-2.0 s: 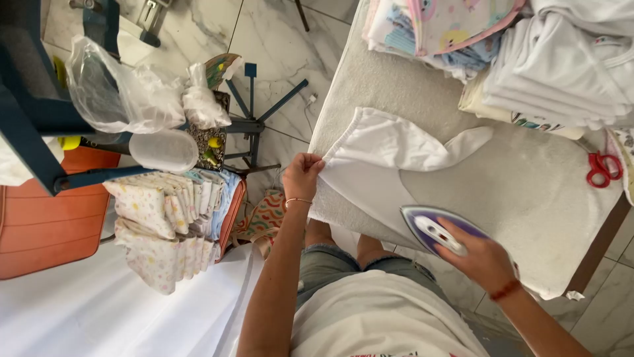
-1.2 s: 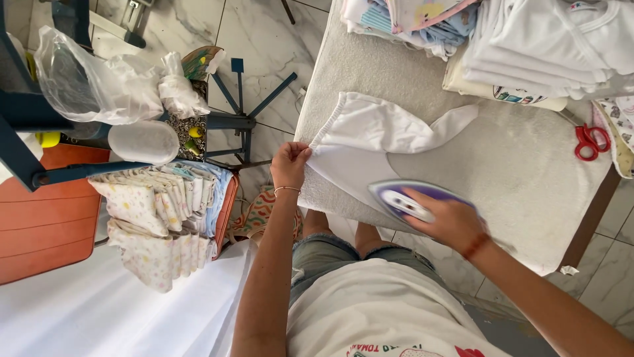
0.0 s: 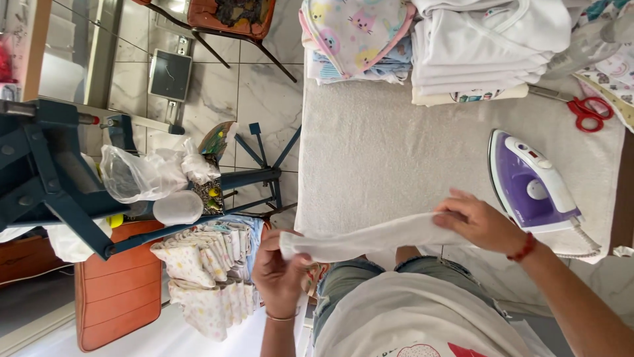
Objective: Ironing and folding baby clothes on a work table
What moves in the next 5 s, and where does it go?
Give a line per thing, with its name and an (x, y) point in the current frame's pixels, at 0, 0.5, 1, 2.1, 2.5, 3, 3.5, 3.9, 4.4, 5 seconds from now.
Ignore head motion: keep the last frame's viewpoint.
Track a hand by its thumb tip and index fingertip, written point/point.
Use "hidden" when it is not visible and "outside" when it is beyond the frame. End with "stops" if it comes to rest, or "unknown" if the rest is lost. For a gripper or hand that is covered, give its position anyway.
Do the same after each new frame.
white footed baby pants: (367, 241) (377, 191) (374, 186) (373, 185) (379, 182) (380, 173) (378, 174) stops
left hand: (310, 256)/(296, 242) (353, 149)/(347, 140) (346, 154)/(338, 132) (461, 205)/(458, 200) (463, 203)/(463, 202) (458, 206)/(456, 200) (458, 199)/(460, 196) (455, 200)/(459, 196) (457, 204)/(456, 197) (453, 200)/(443, 198)
right hand: (437, 220)/(435, 221) (461, 213)/(473, 206) (474, 215)/(482, 209) (473, 197)/(470, 194) (477, 200)/(476, 197) (467, 197)/(473, 197) (464, 198)/(471, 198) (460, 199)/(463, 198) (471, 195)/(470, 194) (470, 194)/(465, 193)

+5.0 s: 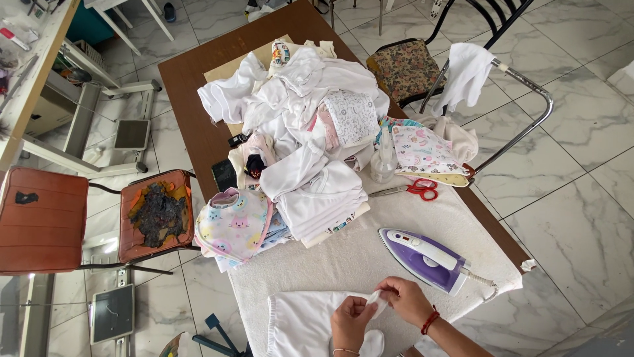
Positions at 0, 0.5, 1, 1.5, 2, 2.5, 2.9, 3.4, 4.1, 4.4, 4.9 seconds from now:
purple and white steam iron: (424, 260) (424, 260) (424, 260) (424, 260) (424, 260) (410, 287) (330, 301) (386, 309) (368, 313) (314, 314) (319, 317)
white footed baby pants: (309, 322) (308, 338) (309, 336) (307, 335) (311, 329) (308, 326) (308, 345) (292, 343) (291, 348) outside outside
left hand: (375, 306)/(368, 307) (369, 301)/(361, 301) (373, 304)/(368, 308) (380, 309)/(362, 303) (421, 346)/(408, 301) (321, 309)/(323, 303) (280, 304)/(273, 311) (261, 312)/(259, 318) outside outside outside
right hand: (380, 295)/(377, 296) (382, 290)/(373, 278) (379, 296)/(372, 286) (378, 301)/(369, 291) (409, 258)/(402, 256) (400, 302)/(385, 280) (319, 319)/(305, 301) (382, 323)/(363, 305) (360, 327)/(345, 306) (306, 328)/(291, 309) (327, 345)/(301, 351)

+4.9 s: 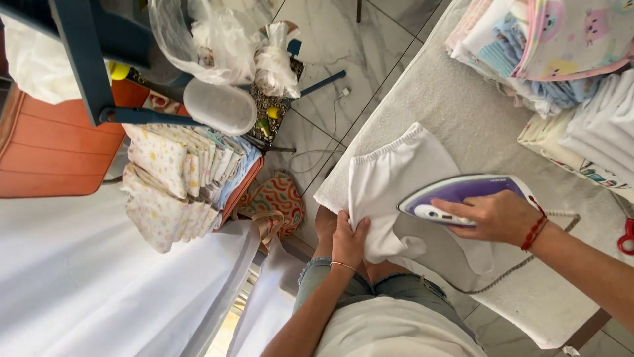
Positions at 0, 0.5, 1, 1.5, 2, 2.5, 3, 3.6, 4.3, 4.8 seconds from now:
purple and white steam iron: (464, 199) (435, 173) (434, 195) (425, 180) (428, 196) (424, 186) (493, 234) (568, 292) stops
white footed baby pants: (394, 188) (393, 197) (388, 188) (386, 199) (393, 176) (385, 176) (415, 189) (520, 246) (517, 288) (427, 210)
left hand: (366, 220)/(355, 219) (390, 249)/(374, 244) (388, 263)/(373, 259) (364, 251)/(354, 249) (366, 176)/(347, 179) (352, 170)/(342, 173) (373, 174)/(365, 150) (501, 249)/(468, 238) (531, 265)/(499, 235) (375, 182)/(354, 175)
right hand: (449, 226)/(432, 204) (423, 189)/(418, 162) (425, 228)/(402, 209) (412, 197)/(405, 165) (421, 232)/(398, 211) (410, 212)/(395, 188) (501, 236)/(514, 205) (533, 287)/(582, 262) (546, 318)/(544, 312) (488, 255)/(496, 244)

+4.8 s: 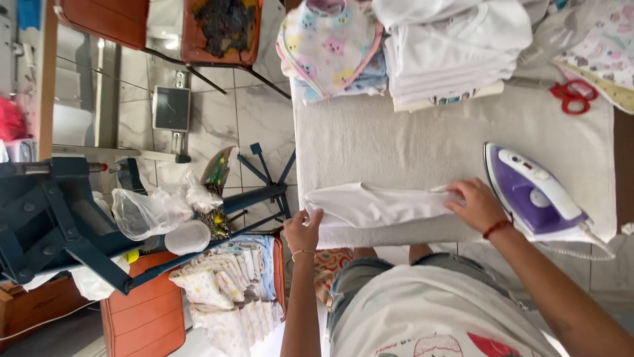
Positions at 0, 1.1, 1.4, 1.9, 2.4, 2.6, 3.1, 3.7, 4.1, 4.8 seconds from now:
white footed baby pants: (374, 205) (375, 204) (375, 204) (372, 201) (371, 202) (392, 201) (423, 193) (415, 195) stops
left hand: (322, 212)/(309, 217) (328, 211)/(327, 203) (370, 220)/(353, 196) (324, 216)/(301, 212) (324, 211)/(306, 210) (369, 213)/(347, 199) (412, 203)/(408, 188) (389, 221)/(384, 217) (408, 202)/(413, 194) (415, 207)/(394, 171)
right hand: (448, 206)/(450, 193) (423, 203)/(424, 199) (403, 218)/(405, 204) (343, 232)/(335, 206) (360, 216)/(359, 204) (392, 197)/(366, 192) (459, 189)/(463, 171) (426, 206)/(430, 177) (449, 205)/(449, 198) (426, 192)/(434, 162)

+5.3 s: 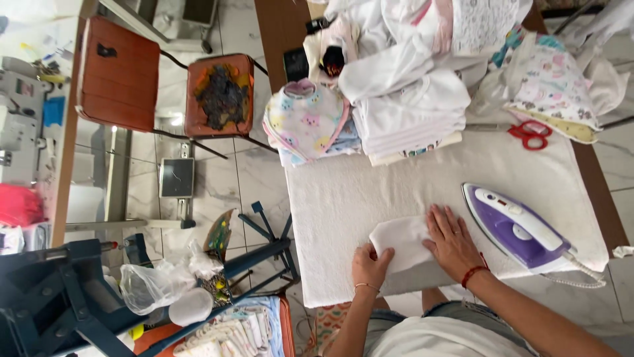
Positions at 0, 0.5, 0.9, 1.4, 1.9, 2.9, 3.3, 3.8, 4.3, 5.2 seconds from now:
white footed baby pants: (404, 242) (413, 173) (400, 87) stops
white footed baby pants: hidden hidden hidden outside outside (372, 295) (373, 303) (372, 302) (381, 290) (356, 254)
left hand: (393, 252)/(381, 256) (385, 178)/(375, 163) (350, 158)/(341, 149) unknown
right hand: (424, 242)/(428, 214) (456, 154)/(442, 146) (438, 58)/(464, 27) outside outside (408, 287)/(395, 272) (462, 294)/(475, 304) (480, 314)/(483, 309) (497, 301)/(479, 282) (509, 234)/(499, 227)

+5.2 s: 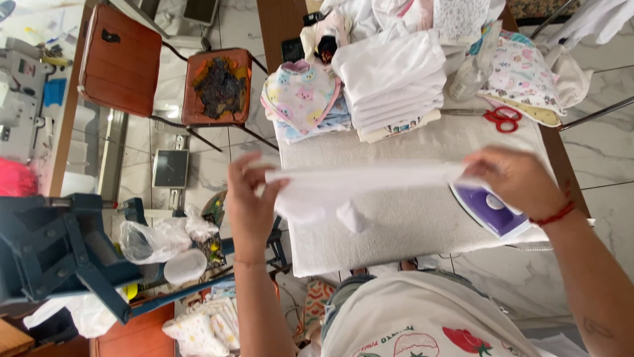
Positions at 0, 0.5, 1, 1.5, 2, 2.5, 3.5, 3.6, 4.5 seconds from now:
purple and white steam iron: (491, 206) (491, 206) (491, 206) (445, 236) (417, 234) (390, 230) (400, 232) (385, 233) (448, 223)
white footed baby pants: (342, 190) (356, 209) (356, 212) (346, 212) (336, 208) (332, 206) (334, 209) (332, 209) (344, 212)
left hand: (282, 185)/(262, 169) (314, 232)/(319, 234) (319, 227)/(313, 231) (316, 223)/(313, 231) (311, 222)/(307, 227) (309, 223)/(307, 226) (309, 224)/(308, 225) (308, 224)/(308, 225) (303, 216)/(302, 212)
right hand: (472, 174)/(464, 171) (442, 227)/(444, 232) (472, 201)/(486, 186) (415, 240)/(404, 220) (390, 242)/(379, 220) (360, 239)/(350, 217) (362, 240)/(349, 222) (351, 241)/(338, 223) (411, 217)/(411, 196)

